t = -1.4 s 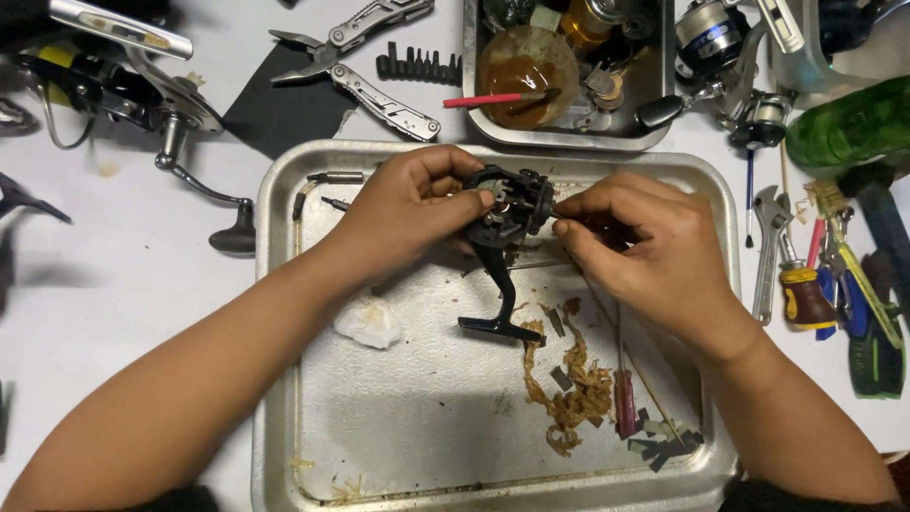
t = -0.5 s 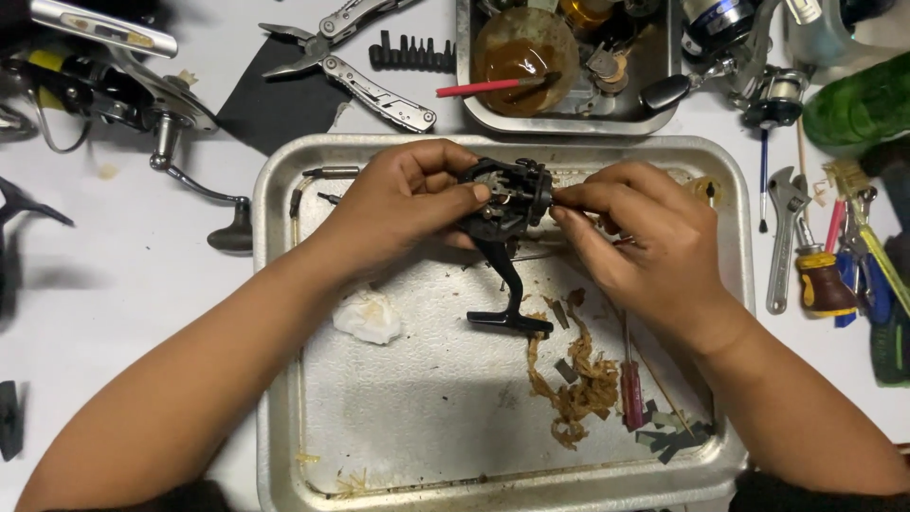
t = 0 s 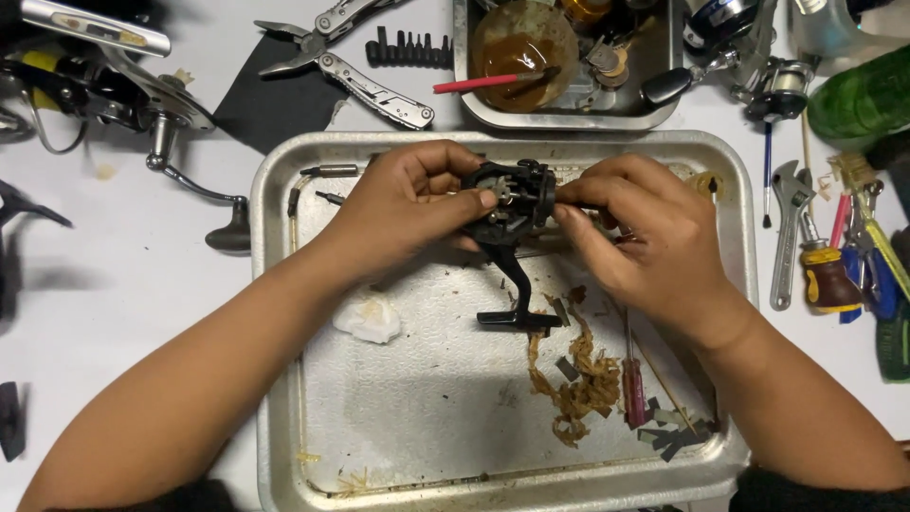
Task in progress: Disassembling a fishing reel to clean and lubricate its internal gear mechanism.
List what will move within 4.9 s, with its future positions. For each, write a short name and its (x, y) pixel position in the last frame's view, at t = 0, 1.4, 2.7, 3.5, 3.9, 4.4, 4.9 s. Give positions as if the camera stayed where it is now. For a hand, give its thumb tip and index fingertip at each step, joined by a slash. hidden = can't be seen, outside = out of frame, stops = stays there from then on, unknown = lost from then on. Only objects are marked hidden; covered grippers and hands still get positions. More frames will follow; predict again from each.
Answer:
black open fishing reel body: (509, 210) (490, 203) (419, 155) (414, 150) (419, 144) (469, 194) (465, 212)
left hand: (490, 205)/(493, 177) (478, 184)/(475, 182) (386, 113)/(385, 117) (382, 112)/(386, 119) (391, 113)/(393, 120) (459, 175)/(462, 164) (467, 188)/(474, 178)
right hand: (556, 199)/(557, 194) (833, 166)/(817, 163) (531, 234)/(535, 231) (477, 289)/(477, 279) (484, 303)/(485, 291) (491, 164)/(506, 162) (468, 164)/(486, 180)

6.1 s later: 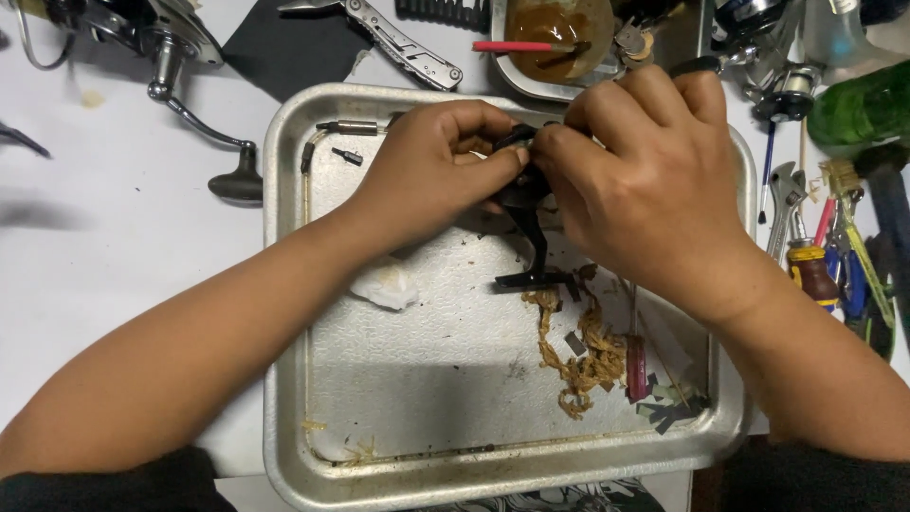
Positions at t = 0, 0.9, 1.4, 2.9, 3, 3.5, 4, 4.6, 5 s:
black open fishing reel body: (519, 179) (535, 180) (524, 168) (519, 161) (519, 163) (528, 165) stops
screwdriver with clear handle and red collar: (543, 237) (543, 237) (543, 237) (844, 233) outside (815, 103) (800, 112) (794, 103) (754, 136)
left hand: (526, 158)/(535, 144) (529, 159)/(533, 150) (521, 150)/(520, 142) (504, 151)/(505, 127) (505, 151)/(506, 131) (518, 155)/(519, 141) (520, 156)/(519, 139) (524, 154)/(519, 133) (524, 152)/(521, 141)
right hand: (539, 126)/(556, 145) (547, 144)/(562, 116) (701, 183)/(708, 188) (902, 229)/(886, 195) outside/(904, 184) (895, 124)/outside (870, 115)/(902, 53) (873, 114)/(908, 39) (792, 142)/outside

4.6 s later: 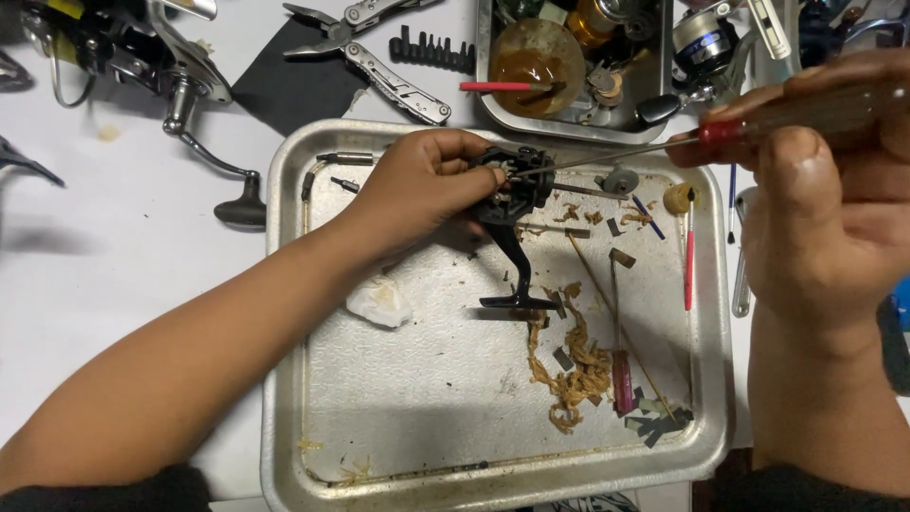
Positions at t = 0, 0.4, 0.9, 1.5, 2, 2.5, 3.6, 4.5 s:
screwdriver with clear handle and red collar: (718, 137) (677, 165) (627, 150) (650, 148) (616, 156) (639, 129) (664, 125) (675, 120)
right hand: (792, 145)/(812, 85) (725, 169)/(809, 86) (611, 139)/(691, 88) (693, 152)/(786, 65) (617, 142)/(712, 107) (651, 85)/(750, 46) (710, 94)/(815, 33) (721, 91)/(828, 21)

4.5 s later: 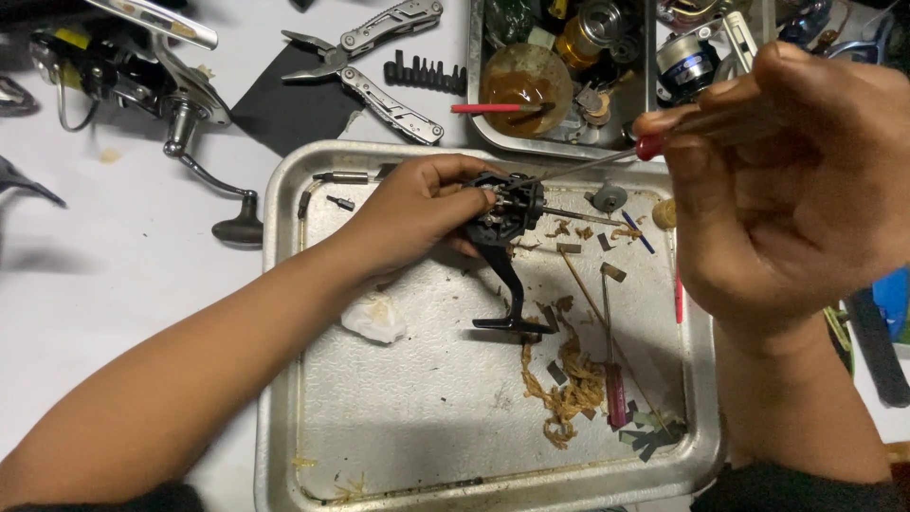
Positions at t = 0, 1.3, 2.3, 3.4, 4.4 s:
screwdriver with clear handle and red collar: (650, 146) (649, 164) (656, 163) (610, 169) (586, 166)
right hand: (694, 119)/(784, 60) (695, 144)/(782, 87) (703, 155)/(787, 95) (645, 137)/(715, 102) (621, 131)/(673, 92)

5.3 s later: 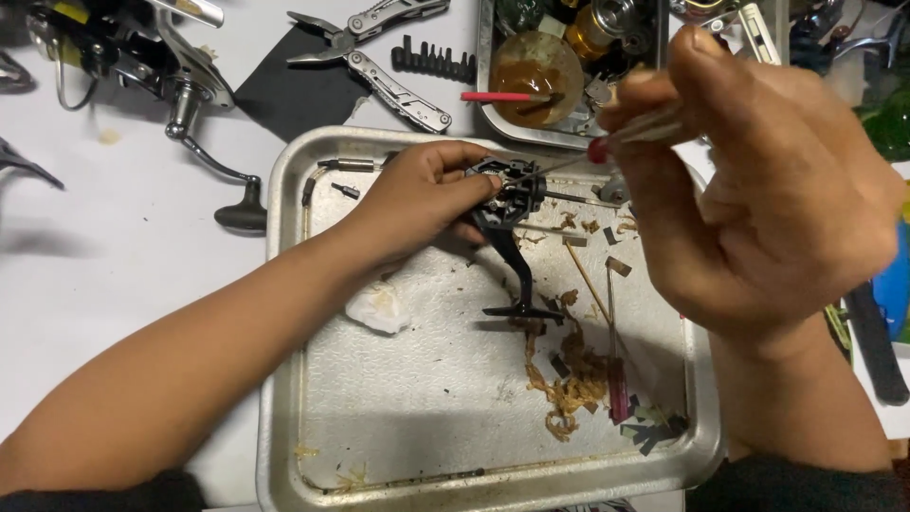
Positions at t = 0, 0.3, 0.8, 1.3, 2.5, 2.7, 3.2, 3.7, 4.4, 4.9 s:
black open fishing reel body: (503, 199) (504, 199) (503, 201) (504, 201) (502, 200) (502, 201) (500, 197) (501, 184) (496, 185) (511, 182)
screwdriver with clear handle and red collar: (600, 149) (608, 147) (602, 165) (609, 165) (608, 148) (607, 146) (604, 154) (649, 305) (675, 391) (654, 408)
left hand: (497, 189)/(493, 156) (499, 188)/(493, 152) (499, 189)/(492, 156) (498, 192)/(501, 164) (498, 190)/(496, 157) (497, 190)/(499, 163) (494, 188)/(498, 160) (497, 172)/(504, 153) (487, 173)/(493, 149) (497, 179)/(502, 146)
right hand: (642, 97)/(695, 52) (645, 111)/(699, 45) (600, 137)/(669, 76) (603, 130)/(681, 85) (639, 108)/(679, 46) (619, 112)/(666, 42) (611, 112)/(646, 60) unknown

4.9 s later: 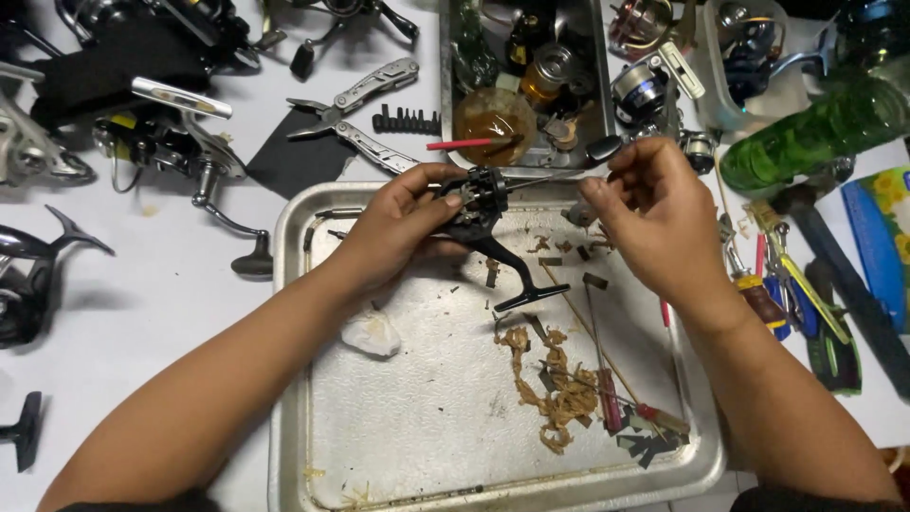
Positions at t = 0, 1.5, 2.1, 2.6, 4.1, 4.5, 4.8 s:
black open fishing reel body: (475, 210) (481, 240) (423, 239) (402, 267) (426, 261) (430, 237) (431, 231)
left hand: (459, 208)/(466, 182) (465, 233)/(475, 203) (421, 224)/(440, 190) (396, 259)/(408, 223) (404, 266)/(400, 213) (405, 254)/(402, 207) (406, 247)/(399, 207)
right hand: (587, 191)/(607, 175) (571, 188)/(567, 163) (579, 184)/(580, 161) (566, 199)/(567, 175) (524, 228)/(521, 172) (535, 220)/(531, 180) (538, 218)/(532, 187)

